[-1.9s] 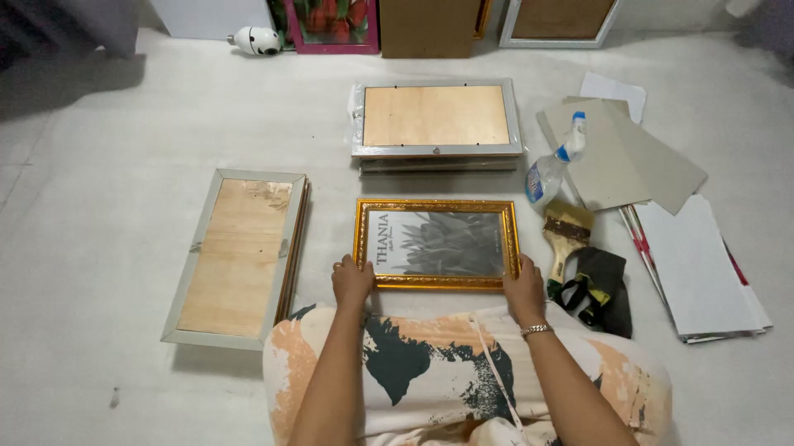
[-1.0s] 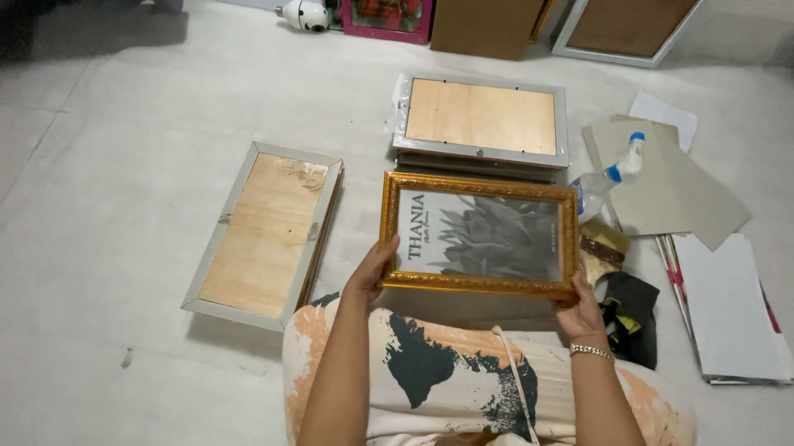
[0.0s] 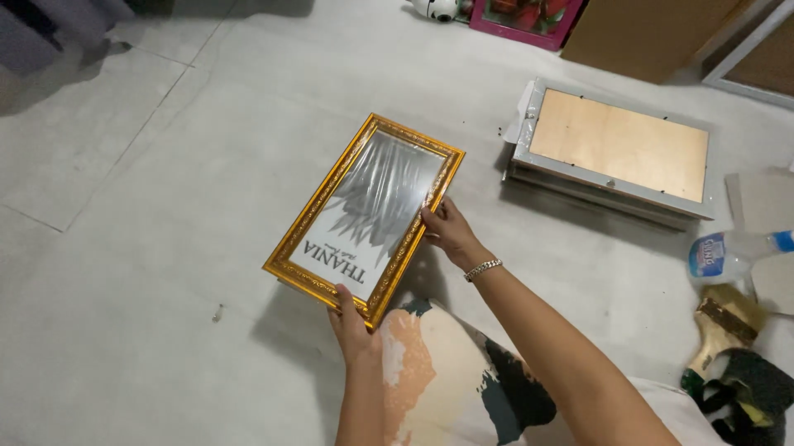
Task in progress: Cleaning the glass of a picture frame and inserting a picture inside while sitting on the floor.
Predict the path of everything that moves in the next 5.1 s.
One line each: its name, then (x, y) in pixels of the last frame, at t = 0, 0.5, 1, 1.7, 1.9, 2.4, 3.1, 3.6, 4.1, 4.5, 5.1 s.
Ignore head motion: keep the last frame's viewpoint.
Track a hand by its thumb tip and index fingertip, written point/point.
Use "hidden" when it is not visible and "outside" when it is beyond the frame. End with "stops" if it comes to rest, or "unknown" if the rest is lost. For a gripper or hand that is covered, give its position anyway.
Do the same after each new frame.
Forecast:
gold frame with gray tulip print: (368, 213) (370, 211) (410, 220) stops
gold frame with red tulip print: (618, 144) (618, 144) (618, 144) (640, 157) (629, 157) (653, 164) (623, 261) (604, 287) (588, 322) (594, 298) (589, 299)
left hand: (338, 282)/(336, 289) (337, 289)/(341, 294) (426, 258)/(389, 253) (554, 165)/(534, 153) (541, 164)/(526, 154) (557, 177)/(548, 155) (520, 266)/(514, 248) (525, 261)/(511, 250) (523, 274)/(500, 255) (521, 262)/(508, 249) (509, 264)/(496, 266)
right hand: (421, 208)/(429, 201) (421, 214)/(436, 198) (570, 272)/(563, 263) (737, 231)/(756, 227) (733, 220)/(739, 216) (765, 254)/(781, 239) (713, 333)/(739, 327) (677, 331)/(700, 326) (711, 357)/(708, 340) (706, 340)/(717, 324) (704, 337)/(716, 323)

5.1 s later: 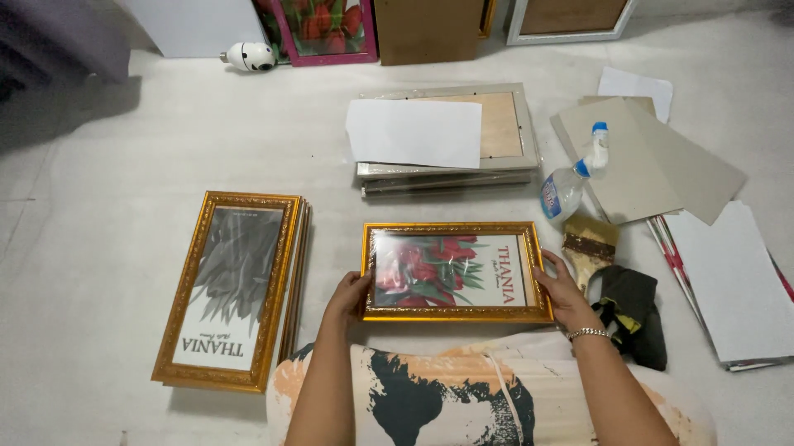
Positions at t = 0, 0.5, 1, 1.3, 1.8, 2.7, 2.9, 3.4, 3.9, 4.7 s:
wide wooden paintbrush: (588, 254) (588, 254) (588, 254) (588, 254) (588, 254) (588, 254) (588, 254) (588, 254) (589, 243) (570, 251)
left hand: (370, 271)/(367, 276) (369, 268)/(367, 268) (369, 271)/(364, 270) (369, 270)/(364, 269) (367, 271)/(365, 268) (372, 270)/(362, 274) (374, 272)/(361, 275) (368, 281)/(354, 281) (371, 291)/(358, 288) (362, 258)/(326, 261)
right hand: (529, 269)/(540, 251) (532, 268)/(533, 263) (527, 267)/(527, 269) (529, 267)/(527, 268) (526, 268)/(526, 269) (523, 265)/(536, 256) (528, 267)/(537, 261) (545, 274)/(543, 268) (577, 281)/(602, 271) (564, 249)/(567, 228)

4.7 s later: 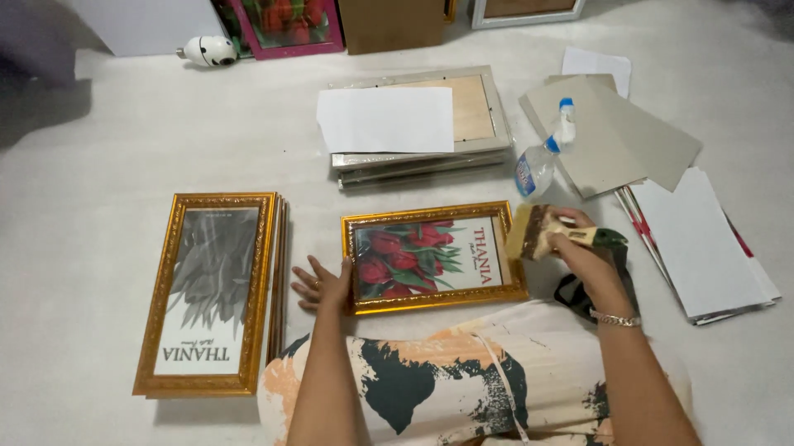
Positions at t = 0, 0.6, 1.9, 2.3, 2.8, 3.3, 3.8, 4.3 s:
wide wooden paintbrush: (553, 233) (516, 206) (361, 267) (379, 202) (409, 234) (494, 272) (447, 270) (438, 229)
left hand: (346, 254)/(308, 259) (344, 253)/(306, 259) (325, 257)/(307, 263) (329, 254)/(308, 260) stops
right hand: (547, 231)/(549, 210) (505, 213)/(505, 202) (366, 271)/(363, 256) (366, 205)/(380, 200) (420, 238)/(411, 225) (492, 270)/(488, 258) (456, 266)/(452, 259) (441, 226)/(447, 220)

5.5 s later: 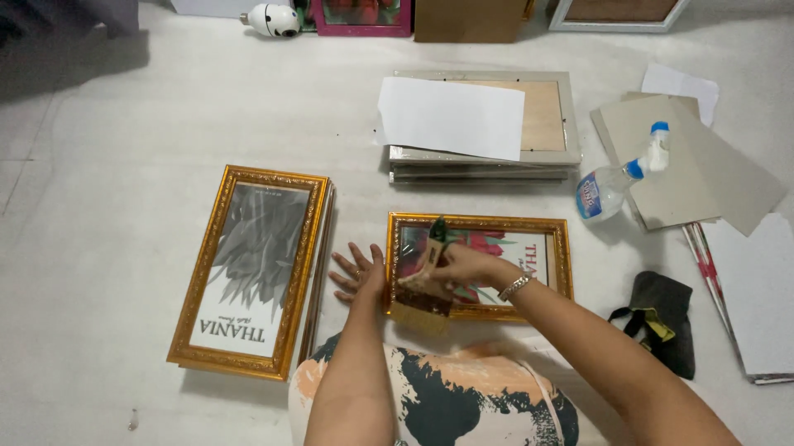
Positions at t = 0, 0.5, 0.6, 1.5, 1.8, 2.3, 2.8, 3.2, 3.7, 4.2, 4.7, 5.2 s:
wide wooden paintbrush: (426, 282) (413, 210) (416, 217) (416, 257) (520, 261) (444, 276) (595, 295) (434, 295) (604, 295) (559, 269) (511, 293) (487, 250)
right hand: (423, 279)/(430, 283) (405, 207)/(412, 199) (412, 220)/(422, 217) (423, 257)/(432, 260) (522, 265)/(528, 254) (447, 272)/(455, 276) (596, 299)/(605, 285) (430, 298)/(441, 295) (610, 294)/(617, 288) (571, 259)/(562, 260) (516, 283)/(510, 278) (496, 244)/(493, 238)

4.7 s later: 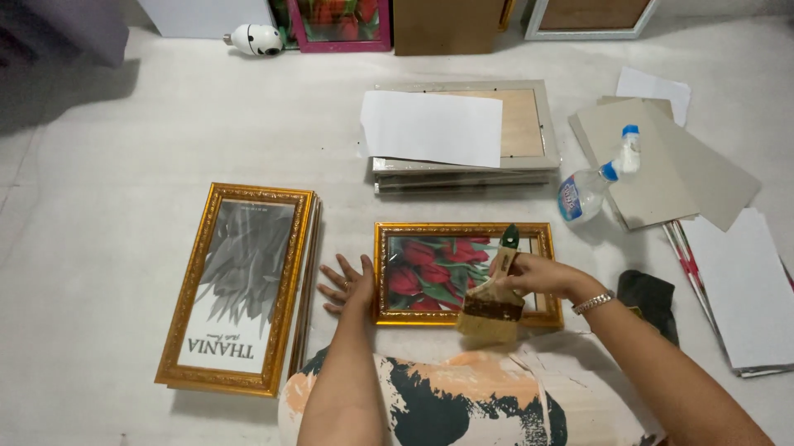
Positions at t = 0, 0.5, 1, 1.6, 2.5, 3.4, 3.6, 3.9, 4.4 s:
wide wooden paintbrush: (496, 295) (471, 253) (480, 194) (449, 193) (403, 280) (459, 219) (552, 227) (539, 241) (381, 254)
right hand: (500, 284)/(495, 280) (479, 247)/(476, 242) (471, 195)/(485, 189) (439, 191)/(448, 183) (409, 276)/(407, 269) (454, 216)/(466, 214) (547, 227)/(560, 238) (535, 249)/(542, 236) (370, 257)/(383, 248)

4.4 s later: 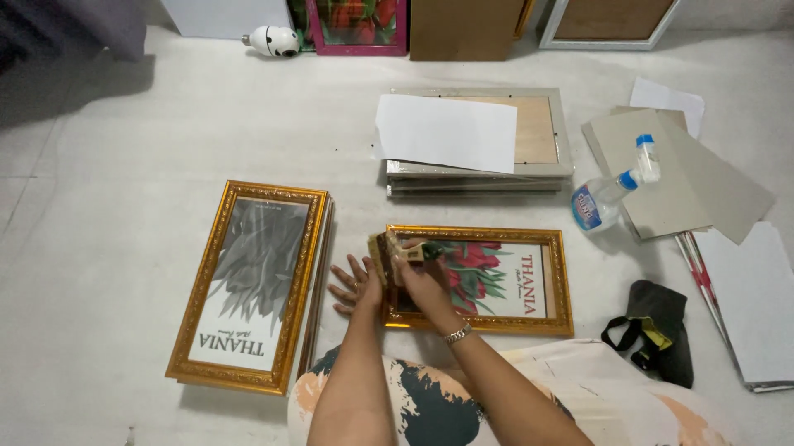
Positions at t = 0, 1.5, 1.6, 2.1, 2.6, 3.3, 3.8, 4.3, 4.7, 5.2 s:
wide wooden paintbrush: (397, 255) (440, 305) (477, 306) (591, 302) (570, 226) (529, 221) (465, 264) (437, 288) (446, 226) (453, 199)
right hand: (387, 258)/(398, 249) (448, 307)/(448, 296) (483, 308)/(484, 295) (597, 310)/(605, 290) (571, 224)/(580, 212) (535, 223)/(543, 219) (478, 257)/(477, 254) (442, 287)/(445, 287) (450, 221)/(454, 221) (448, 197)/(460, 202)

